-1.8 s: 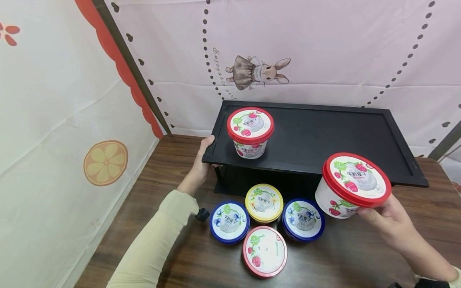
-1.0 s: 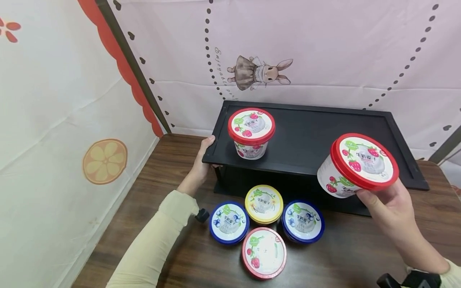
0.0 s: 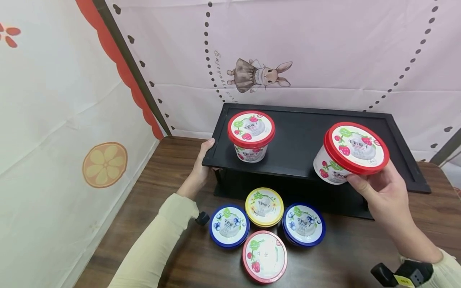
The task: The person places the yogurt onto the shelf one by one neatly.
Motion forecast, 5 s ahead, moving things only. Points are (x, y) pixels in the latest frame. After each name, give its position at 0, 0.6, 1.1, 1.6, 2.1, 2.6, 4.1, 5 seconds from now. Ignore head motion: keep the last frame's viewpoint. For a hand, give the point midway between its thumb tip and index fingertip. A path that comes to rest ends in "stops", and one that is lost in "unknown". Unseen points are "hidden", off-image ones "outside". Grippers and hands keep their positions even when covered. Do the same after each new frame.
red-lidded strawberry yogurt tub: (351, 153) (339, 147) (335, 142) (329, 140) (327, 142) stops
right hand: (343, 161) (332, 154) (329, 148) (324, 145) (322, 147) (321, 146) (352, 168) (364, 186)

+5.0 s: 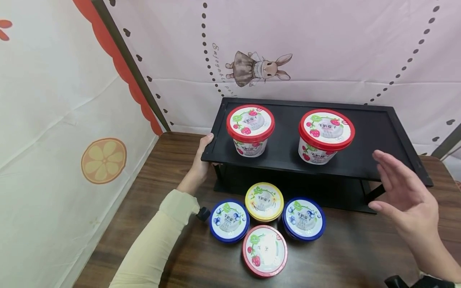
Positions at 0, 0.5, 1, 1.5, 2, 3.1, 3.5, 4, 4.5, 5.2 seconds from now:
blue-lidded blueberry yogurt tub: (303, 220) (303, 220) (303, 220) (303, 220) (303, 220) (304, 220) (306, 219) (316, 220) (326, 217) (349, 212)
right hand: (365, 180) (339, 205) (322, 213) (314, 213) (305, 219) (299, 219) (300, 218) (311, 218) (322, 216) (342, 214)

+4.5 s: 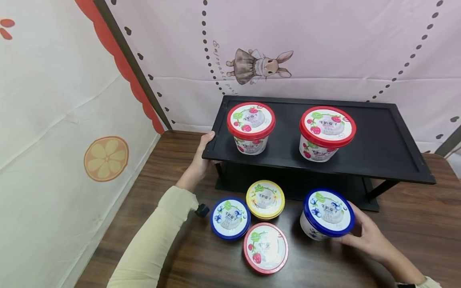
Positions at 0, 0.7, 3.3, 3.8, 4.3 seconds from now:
blue-lidded blueberry yogurt tub: (327, 214) (350, 210) (416, 171) (420, 163) (423, 155)
right hand: (323, 214) (343, 212) (405, 177) unknown

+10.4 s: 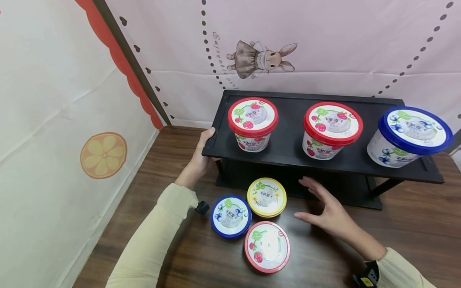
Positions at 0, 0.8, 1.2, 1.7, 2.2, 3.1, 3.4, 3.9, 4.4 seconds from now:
yellow-lidded yogurt tub: (267, 198) (267, 198) (267, 198) (267, 198) (270, 197) (269, 180) (269, 175) (266, 173) (263, 170)
right hand: (290, 194) (269, 200) (264, 199) (263, 198) (266, 196) (266, 179) (265, 173) (261, 172) (257, 169)

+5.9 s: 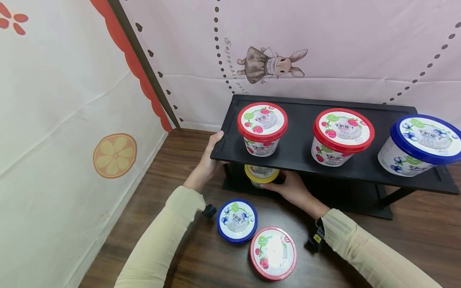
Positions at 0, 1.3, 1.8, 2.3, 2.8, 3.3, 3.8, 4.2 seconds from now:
red-lidded strawberry yogurt tub: (273, 253) (273, 253) (273, 253) (273, 253) (272, 253) (279, 251) (291, 239) (297, 232)
right hand: (255, 173) (285, 224) (281, 241) (275, 244) (266, 248) (271, 247) (286, 234) (291, 230)

